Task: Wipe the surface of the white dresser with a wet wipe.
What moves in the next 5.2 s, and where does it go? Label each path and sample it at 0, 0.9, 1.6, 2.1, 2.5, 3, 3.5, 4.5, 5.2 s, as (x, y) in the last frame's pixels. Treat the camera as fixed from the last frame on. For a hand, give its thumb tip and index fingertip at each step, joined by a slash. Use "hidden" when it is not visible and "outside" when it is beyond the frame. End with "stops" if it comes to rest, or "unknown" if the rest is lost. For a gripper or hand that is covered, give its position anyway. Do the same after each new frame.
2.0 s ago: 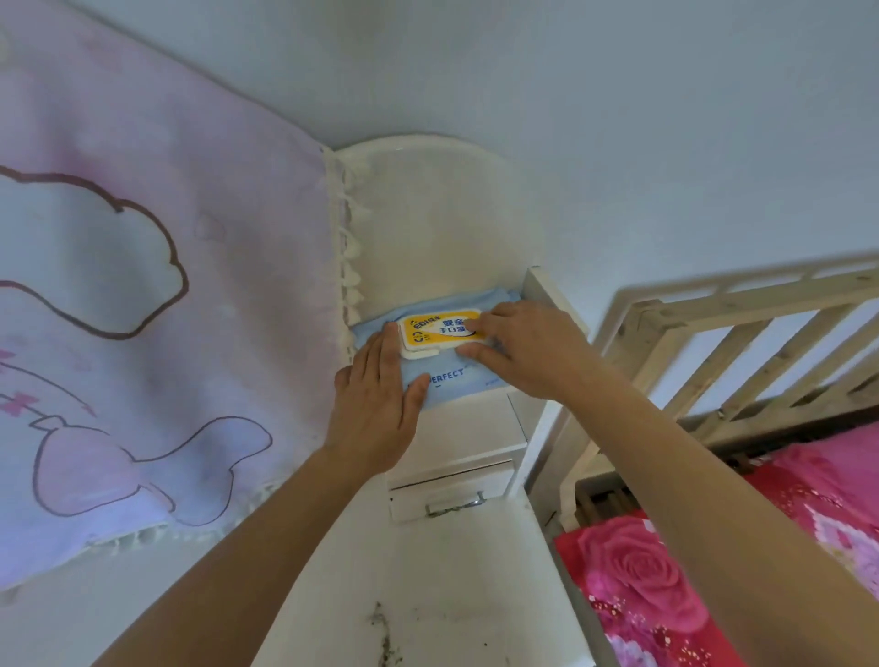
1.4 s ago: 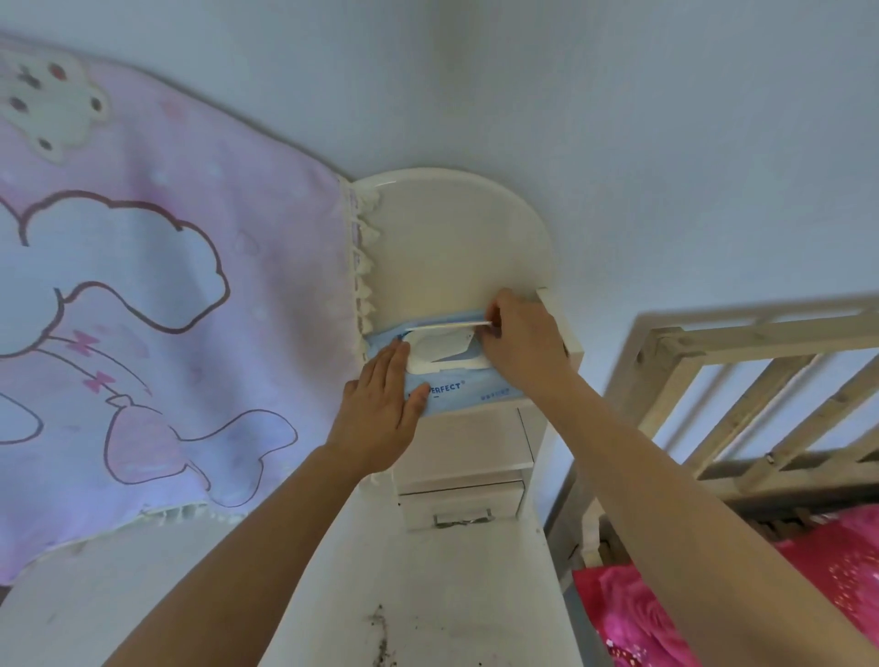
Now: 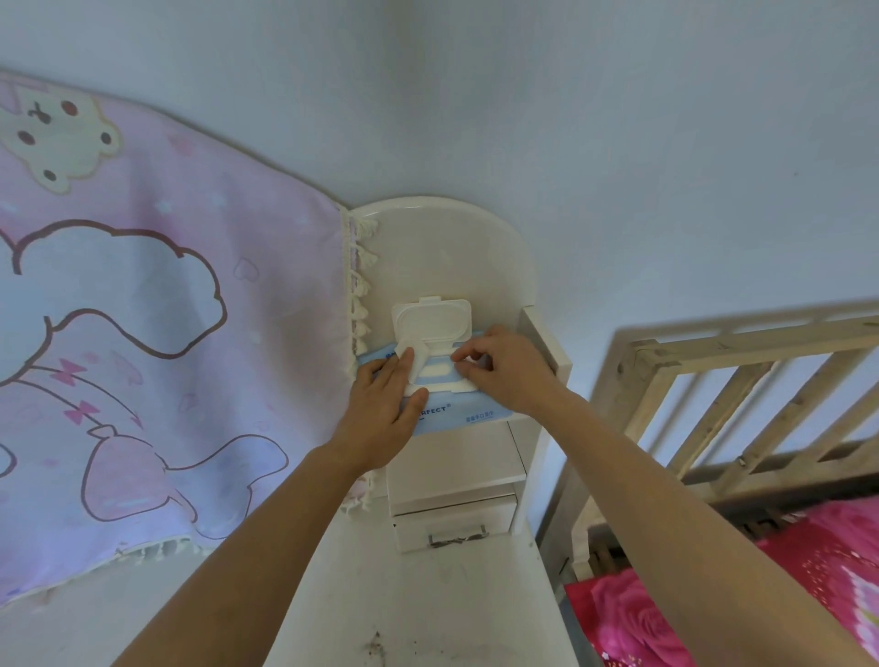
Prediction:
white wet wipe: (418, 356) (430, 353) (438, 351) (483, 382) (541, 515) (563, 555) (543, 657) (483, 563) (515, 584)
left hand: (419, 388)/(407, 347) (418, 390)/(400, 350) (416, 390)/(400, 353) (414, 400)/(397, 364) (424, 400)/(419, 374) (427, 570)/(403, 533) outside/(349, 659) outside outside
right hand: (458, 360)/(454, 356) (451, 329)/(452, 340) (452, 315)/(469, 352) (506, 318)/(507, 356) (533, 460)/(530, 487) (569, 508)/(569, 536) outside (515, 557)/(514, 535) (508, 570)/(520, 543)

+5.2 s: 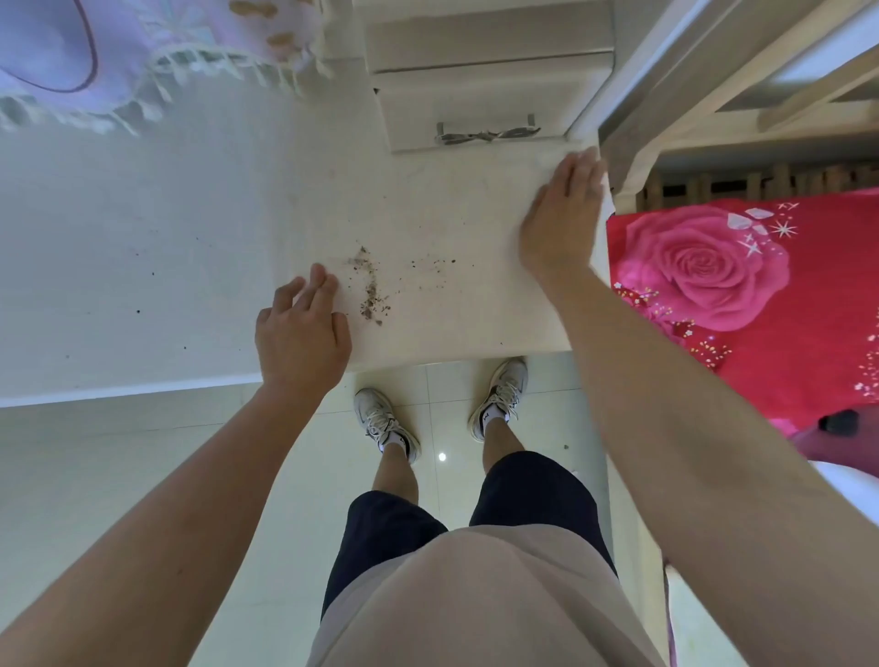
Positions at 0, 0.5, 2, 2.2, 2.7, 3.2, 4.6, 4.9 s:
white wet wipe: (566, 206) (508, 223) (399, 279) (361, 249) (392, 195) (415, 162) (338, 260) (414, 184)
left hand: (332, 313)/(329, 288) (322, 307)/(329, 285) (286, 296)/(303, 265) (230, 281)/(241, 241) (242, 276)/(254, 256) (242, 272)/(256, 259) (257, 292)/(256, 254) (239, 297)/(253, 263)
right hand: (553, 190)/(581, 154) (530, 274)/(532, 224) (375, 323)/(385, 267) (370, 276)/(354, 243) (404, 254)/(390, 217) (430, 188)/(445, 169) (385, 293)/(351, 258) (455, 225)/(444, 196)

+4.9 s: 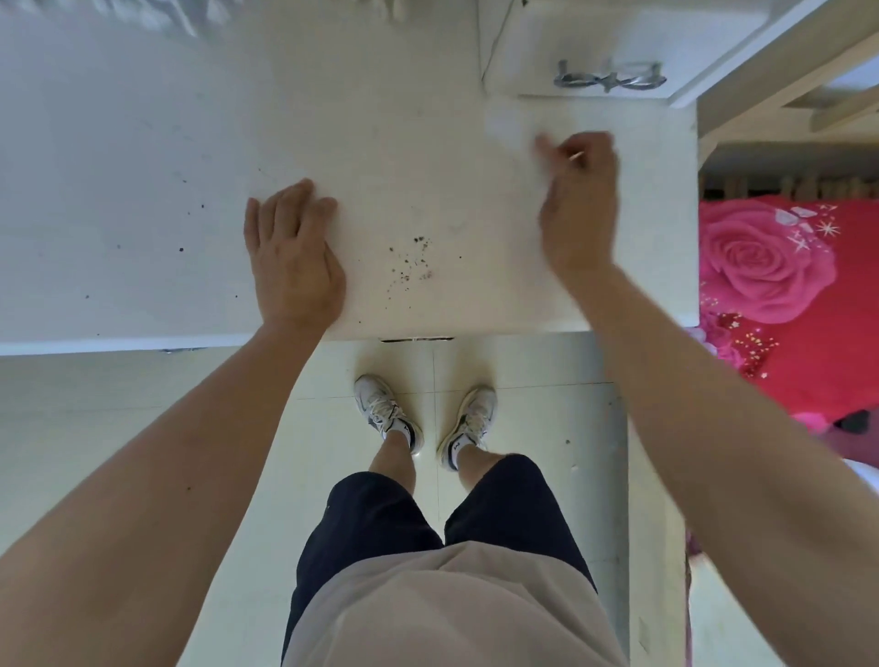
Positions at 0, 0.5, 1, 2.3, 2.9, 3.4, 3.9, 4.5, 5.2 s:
white wet wipe: (518, 131) (337, 301) (497, 162) (337, 185) (408, 64) (325, 107) (239, 151) (113, 346) (38, 310)
left hand: (308, 241)/(325, 205) (253, 291)/(273, 252) (226, 328)/(250, 288) (39, 265)/(42, 183) (69, 177)/(97, 175) (59, 187)/(91, 159) (54, 194)/(90, 155) (17, 197)/(66, 154) outside
right hand: (561, 179)/(546, 149) (405, 319)/(355, 300) (517, 225)/(507, 188) (360, 254)/(340, 190) (408, 127)/(419, 83) (374, 27)/outside (241, 152)/(239, 142) (192, 340)/(131, 324) (110, 305)/(42, 282)

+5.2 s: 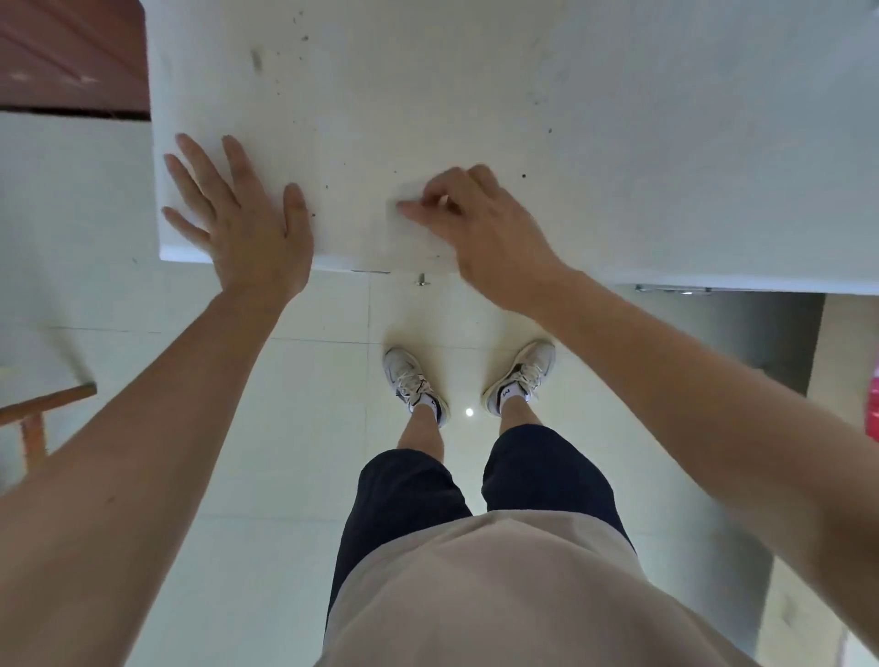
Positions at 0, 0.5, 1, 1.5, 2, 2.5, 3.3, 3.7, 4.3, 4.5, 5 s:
white wet wipe: (407, 224) (326, 242) (533, 114) (490, 94) (243, 288) (217, 183) outside (178, 22) (190, 55) (194, 66) (212, 106)
left hand: (291, 192)/(225, 148) (258, 178)/(202, 142) (239, 139)/(143, 123) (220, 134)/(139, 126) (134, 140)/(168, 177) (142, 109)/(162, 145) (142, 111)/(164, 129) (144, 107)/(163, 127) (144, 107)/(151, 110) (142, 105)/(159, 121) (111, 129)/(158, 97)
right hand: (476, 224)/(410, 197) (422, 250)/(360, 237) (556, 218)/(537, 138) (530, 144)/(515, 91) (317, 265)/(266, 261) outside (226, 6)/(172, 6) (299, 6)/(296, 32) outside (308, 128)/(245, 80) (376, 2)/(364, 22)

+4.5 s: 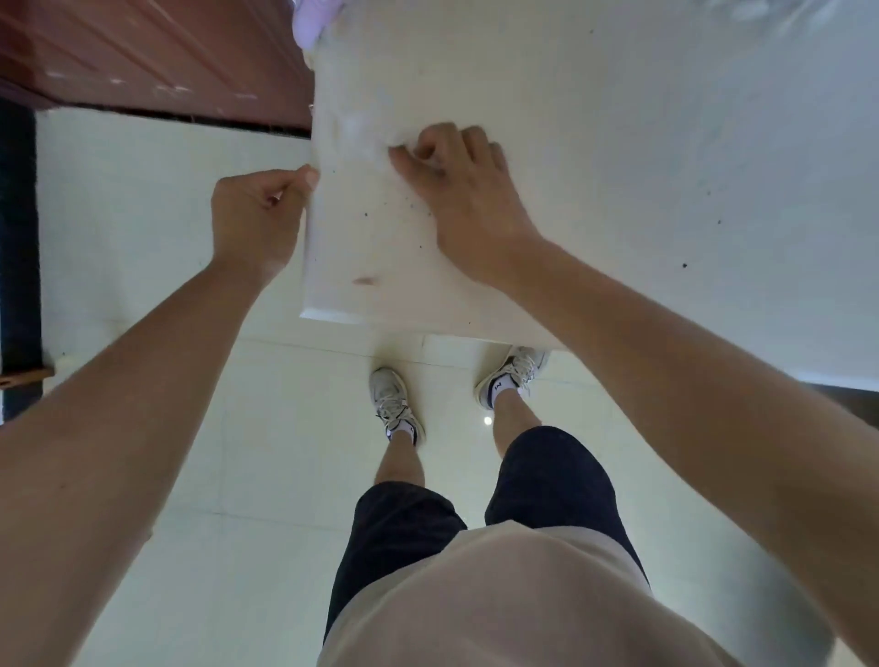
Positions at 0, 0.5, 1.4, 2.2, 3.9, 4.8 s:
white wet wipe: (368, 135) (381, 175) (404, 244) (362, 268) (665, 185) (616, 387)
left hand: (310, 168)/(318, 181) (270, 185)/(316, 155) (270, 180)/(325, 214) (253, 154)/(332, 203) (575, 165)/(582, 130) (587, 190)/(597, 144)
right hand: (469, 203)/(410, 148) (573, 92)/(550, 106) (403, 333)/(392, 270) (395, 351)/(384, 286) (743, 202)/(703, 163) (699, 381)/(638, 359)

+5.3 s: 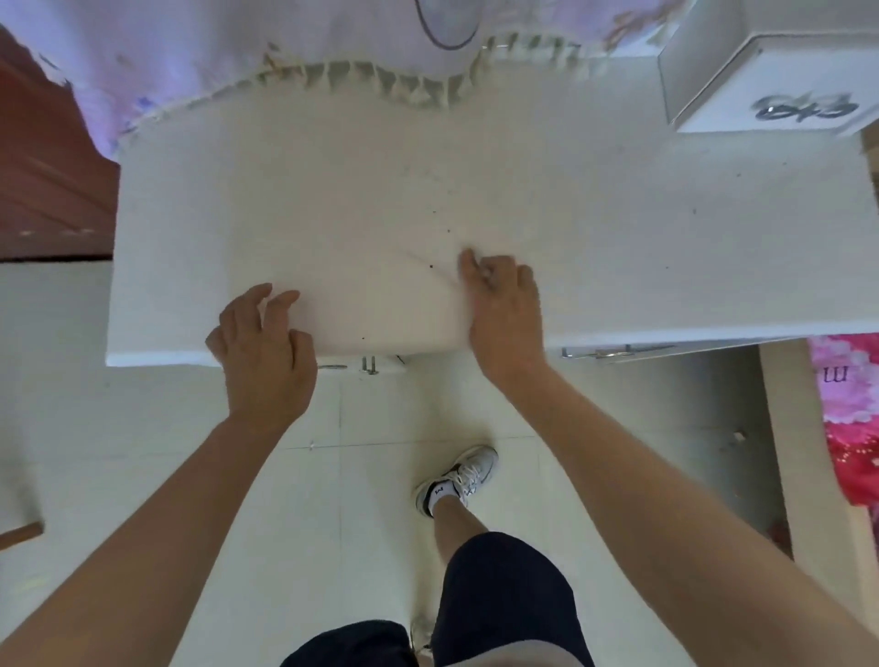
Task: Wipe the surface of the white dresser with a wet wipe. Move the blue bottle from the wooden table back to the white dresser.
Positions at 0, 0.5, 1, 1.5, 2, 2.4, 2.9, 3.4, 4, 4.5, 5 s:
white wet wipe: (439, 281) (78, 438) hidden hidden hidden hidden outside outside stops
left hand: (291, 337)/(292, 302) outside unknown
right hand: (497, 304)/(476, 256) (58, 445)/(66, 432) unknown

